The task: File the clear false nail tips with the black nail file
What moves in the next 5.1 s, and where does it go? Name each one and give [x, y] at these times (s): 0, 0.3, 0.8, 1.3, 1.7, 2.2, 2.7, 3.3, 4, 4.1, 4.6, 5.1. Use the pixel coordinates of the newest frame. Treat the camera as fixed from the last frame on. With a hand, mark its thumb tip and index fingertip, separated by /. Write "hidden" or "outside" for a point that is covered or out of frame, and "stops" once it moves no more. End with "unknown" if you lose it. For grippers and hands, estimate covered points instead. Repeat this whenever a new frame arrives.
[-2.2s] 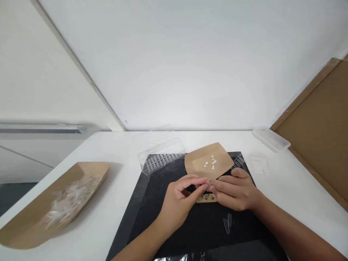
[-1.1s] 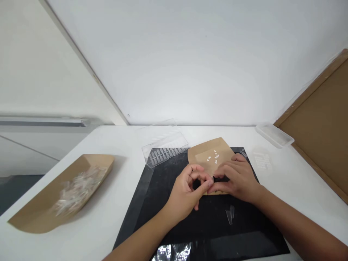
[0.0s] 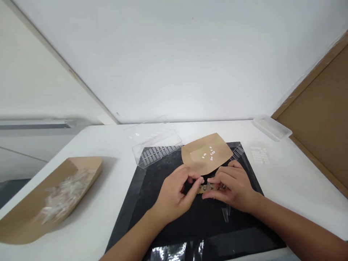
clear false nail tip: [201, 178] [196, 171] [194, 174] [196, 177] [202, 187] [204, 187] [202, 188] [203, 189] [203, 187] stops
clear false nail tip: [225, 215] [225, 215] [225, 215] [225, 215] [225, 215] [225, 215] [225, 215] [225, 215] [225, 215] [225, 215] [225, 215] [221, 207]
left hand: [200, 179]/[200, 181] [194, 175]/[198, 172] [192, 177]/[202, 173] [194, 180]/[197, 180] [198, 191]/[201, 192] [202, 195]/[200, 201] [201, 195]/[196, 204] [201, 195]/[197, 205] [193, 191]/[204, 189] [193, 190]/[202, 188] [193, 187]/[199, 187] [195, 189]/[201, 191]
right hand: [202, 196]/[213, 184] [201, 198]/[212, 185] [199, 197]/[209, 184] [199, 197]/[209, 184] [199, 193]/[211, 186] [202, 193]/[208, 181] [203, 196]/[207, 189] [203, 190]/[214, 192] [211, 209]/[220, 199] [214, 215]/[224, 206] [229, 222]/[226, 213] [225, 217]/[227, 219]

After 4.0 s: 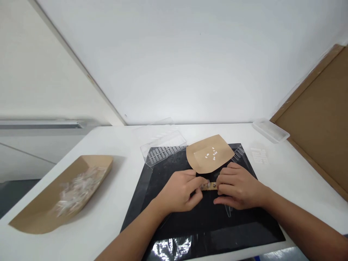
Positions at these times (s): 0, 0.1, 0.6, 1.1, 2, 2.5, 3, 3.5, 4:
black nail file: hidden hidden hidden hidden hidden hidden [179, 196] [178, 191] [205, 141]
clear false nail tip: [228, 211] [228, 211] [228, 211] [225, 203] [218, 185] [214, 177] [229, 153] [225, 155] [228, 153]
left hand: [198, 186]/[208, 185] [198, 185]/[207, 184] [198, 183]/[204, 183] [200, 184]/[206, 186] [211, 187]/[218, 187] [209, 183]/[212, 182] [174, 200]/[164, 188] [170, 200]/[171, 198] [198, 150]/[197, 145]
right hand: [215, 203]/[223, 194] [218, 208]/[227, 201] [232, 217]/[229, 209] [228, 211]/[230, 213] [218, 198]/[215, 183] [218, 179]/[216, 180] [232, 154]/[228, 154] stops

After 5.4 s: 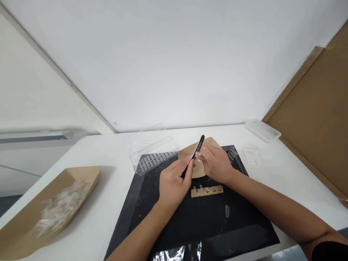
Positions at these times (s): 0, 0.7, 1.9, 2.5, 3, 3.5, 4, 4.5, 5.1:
clear false nail tip: [196, 155] [197, 154] [198, 147] [200, 148] [199, 152] [197, 155] [198, 151] [197, 152] [202, 148]
right hand: [199, 153]/[200, 159] [198, 151]/[202, 157] [199, 148]/[203, 156] [201, 146]/[207, 152] [201, 148]/[206, 155] [199, 151]/[204, 157] [199, 150]/[203, 157] [198, 151]/[203, 158] [202, 147]/[206, 152]

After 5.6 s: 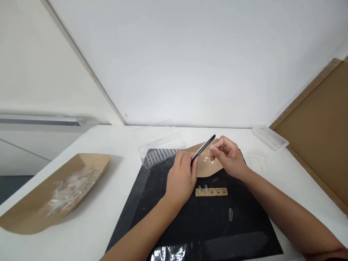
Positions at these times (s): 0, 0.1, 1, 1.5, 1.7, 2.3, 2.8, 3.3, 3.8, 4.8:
black nail file: [198, 152] [198, 152] [198, 149] [200, 151] [198, 149] [204, 152] [205, 153] [204, 154] [206, 156] [203, 154]
clear false nail tip: [210, 149] [209, 149] [206, 160] [206, 160] [205, 160] [204, 162] [211, 152] [210, 151] [209, 153] [207, 154]
left hand: [196, 158]/[196, 157] [196, 158]/[197, 159] [202, 163]/[204, 160] [201, 163]/[203, 161] [201, 161]/[202, 163] [206, 163]/[206, 165] [201, 163]/[206, 153] [201, 164]/[208, 155] [203, 164]/[210, 157] [201, 163]/[206, 159]
right hand: [211, 148]/[215, 151] [211, 148]/[213, 150] [206, 160]/[211, 159] [205, 158]/[208, 160] [206, 158]/[207, 160] [211, 163]/[205, 164] [213, 154]/[215, 158] [211, 153]/[213, 156] [214, 153]/[213, 158] [212, 152]/[212, 158]

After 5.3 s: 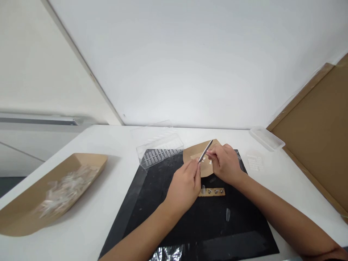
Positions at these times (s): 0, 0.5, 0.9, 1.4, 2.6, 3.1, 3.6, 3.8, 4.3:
black nail file: [202, 157] [201, 156] [201, 154] [177, 164] [158, 191] stops
clear false nail tip: [206, 153] [204, 156] [205, 152] [218, 169] [211, 188] [215, 193] [214, 193] [213, 193] [204, 178]
left hand: [200, 165]/[205, 163] [200, 164]/[206, 161] [199, 164]/[204, 159] [175, 170]/[174, 177] [209, 186]/[213, 183] [215, 195]/[213, 188] [216, 195]/[209, 188] [213, 194]/[208, 191] [203, 180]/[206, 181]
right hand: [209, 151]/[210, 157] [209, 151]/[210, 157] [209, 151]/[211, 158] [221, 169]/[227, 174] [216, 190]/[223, 199] [217, 192]/[225, 200] [211, 202]/[213, 189] [212, 201]/[210, 188] [210, 198]/[209, 185]

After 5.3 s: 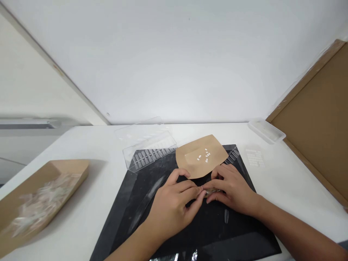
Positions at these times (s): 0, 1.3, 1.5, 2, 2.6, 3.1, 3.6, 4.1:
left hand: [202, 191]/[205, 197] [205, 194]/[208, 197] [205, 194]/[209, 197] [205, 194]/[207, 197] [205, 193]/[204, 201] [206, 193]/[204, 202] [203, 194]/[205, 196] [201, 195]/[203, 187]
right hand: [205, 199]/[203, 188] [209, 199]/[209, 194] [209, 195]/[213, 196] [210, 192]/[215, 202] [210, 195]/[215, 204] [209, 193]/[216, 202] [211, 194]/[215, 196] [211, 199]/[213, 197]

